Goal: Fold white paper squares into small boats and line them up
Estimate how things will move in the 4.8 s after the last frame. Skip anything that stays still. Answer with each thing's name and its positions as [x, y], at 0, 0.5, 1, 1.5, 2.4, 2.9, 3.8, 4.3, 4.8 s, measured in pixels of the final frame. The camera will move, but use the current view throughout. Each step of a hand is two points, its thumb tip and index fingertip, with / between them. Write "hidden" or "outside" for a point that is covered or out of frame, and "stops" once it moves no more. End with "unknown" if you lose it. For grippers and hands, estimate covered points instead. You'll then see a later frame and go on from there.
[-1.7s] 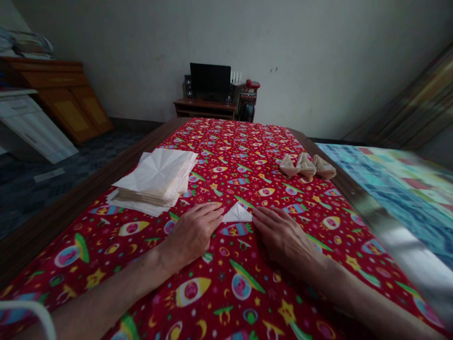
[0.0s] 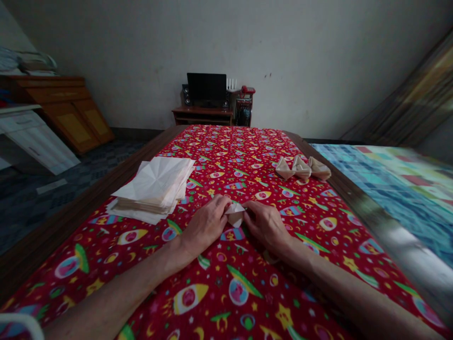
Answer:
left hand: [226, 211]/[232, 206] [232, 220]/[238, 215] [215, 232]/[238, 220] [215, 230]/[238, 216] [216, 227]/[235, 218] [234, 212]/[232, 210] [235, 221]/[241, 216] [233, 217]/[233, 221] [232, 215]/[229, 219]
right hand: [245, 212]/[244, 214] [247, 219]/[243, 219] [254, 229]/[239, 220] [248, 222]/[238, 215] [252, 227]/[235, 218] [243, 219]/[243, 215] [245, 214]/[244, 215] [247, 222]/[246, 226] [245, 217]/[251, 221]

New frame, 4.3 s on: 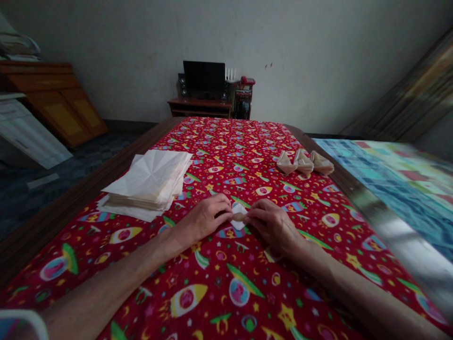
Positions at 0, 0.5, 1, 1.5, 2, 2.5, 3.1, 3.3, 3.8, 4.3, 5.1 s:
white paper folded into a boat: [239, 215] [238, 216] [239, 213] [239, 205] [239, 215] [238, 216] [238, 219] [238, 218] [238, 217] [237, 216] [239, 221]
left hand: [233, 213]/[233, 217] [233, 212]/[229, 216] [233, 216]/[223, 215] [228, 202]/[232, 204] [232, 216]/[232, 218] [234, 214]/[234, 218] [231, 213]/[226, 217] [238, 213]/[226, 217] [235, 213]/[226, 212] [234, 214]/[226, 212] [236, 209]/[231, 211]
right hand: [248, 218]/[247, 223] [246, 213]/[251, 217] [249, 214]/[252, 220] [242, 218]/[242, 219] [250, 217]/[250, 224] [246, 217]/[251, 225] [246, 215]/[252, 222] [247, 214]/[250, 221] [247, 216]/[249, 218] [240, 214]/[252, 217] [247, 212]/[250, 213]

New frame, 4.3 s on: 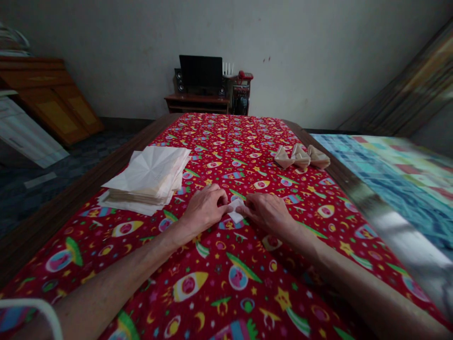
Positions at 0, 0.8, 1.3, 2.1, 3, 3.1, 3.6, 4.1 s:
white paper folded into a boat: [236, 210] [237, 214] [241, 225] [243, 216] [240, 217] [241, 205] [239, 197] [249, 204]
left hand: [232, 207]/[225, 206] [235, 202]/[230, 205] [238, 218]/[229, 217] [239, 203]/[236, 214] [237, 200]/[234, 210] [235, 197]/[232, 208] [218, 188]/[215, 195] [227, 208]/[250, 201]
right hand: [238, 207]/[250, 210] [244, 205]/[248, 206] [242, 215]/[244, 212] [249, 207]/[250, 214] [252, 202]/[253, 209] [257, 197]/[257, 204] [263, 194]/[267, 200] [261, 201]/[263, 204]

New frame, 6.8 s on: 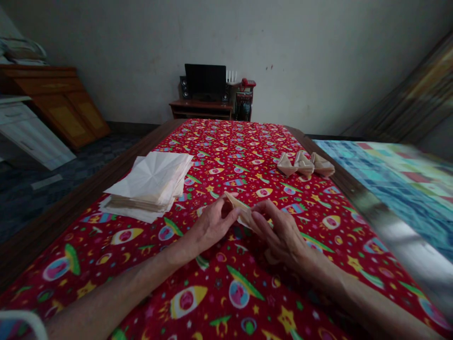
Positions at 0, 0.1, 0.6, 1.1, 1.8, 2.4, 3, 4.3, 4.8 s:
white paper folded into a boat: [242, 212] [242, 213] [243, 220] [243, 224] [251, 221] [245, 219] [246, 215] [291, 161] [290, 161]
left hand: [240, 209]/[237, 196] [240, 211]/[239, 196] [235, 214]/[241, 198] [235, 217]/[241, 200] [247, 220]/[259, 219] [244, 209]/[249, 214] [234, 214]/[230, 196] [233, 215]/[241, 210] [233, 217]/[242, 213]
right hand: [254, 219]/[252, 220] [254, 217]/[252, 218] [252, 218]/[256, 226] [251, 220]/[255, 228] [253, 217]/[257, 224] [255, 226]/[248, 222] [260, 230]/[242, 220] [297, 153]/[295, 155] [293, 153]/[292, 157]

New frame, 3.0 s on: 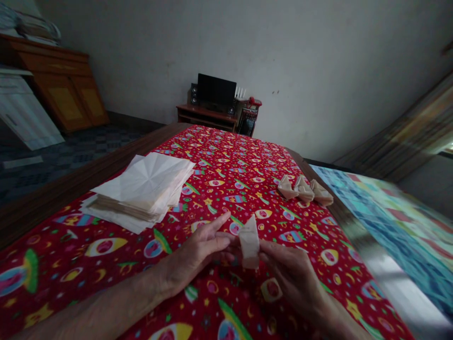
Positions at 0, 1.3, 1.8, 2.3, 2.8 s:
white paper folded into a boat: [249, 242] [293, 186] [292, 186] [290, 187] [287, 189]
left hand: [235, 238]/[229, 214] [233, 238]/[241, 232] [232, 240]/[241, 236] [243, 232]/[255, 232] [276, 193]/[284, 183]
right hand: [261, 260]/[243, 246] [299, 178]/[297, 180] [295, 178]/[294, 181] unknown

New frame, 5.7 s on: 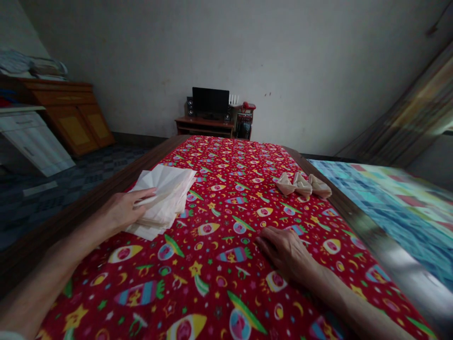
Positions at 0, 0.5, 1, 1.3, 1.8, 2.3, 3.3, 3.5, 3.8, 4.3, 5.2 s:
creased white paper square: [161, 189] [163, 185] [233, 212] [239, 225] [240, 236] [242, 229] [242, 220] [243, 218] [241, 224] stops
left hand: [144, 203]/[154, 191] [145, 184]/[148, 186] [218, 235]/[222, 241] [239, 253]/[240, 257] [211, 240]/[222, 236] [214, 241]/[220, 244] [223, 231]/[218, 227] [224, 233]/[219, 235] [222, 228]/[214, 239] [221, 228]/[215, 226] [243, 255]/[252, 238]
right hand: [259, 240]/[266, 249] [260, 240]/[267, 249] [261, 241]/[256, 223] [261, 244]/[254, 245] [270, 244]/[260, 243] [272, 249]/[262, 248] [264, 231]/[273, 244] [266, 231]/[272, 243] [265, 233]/[271, 245] [263, 227]/[273, 242] [263, 229]/[271, 240]

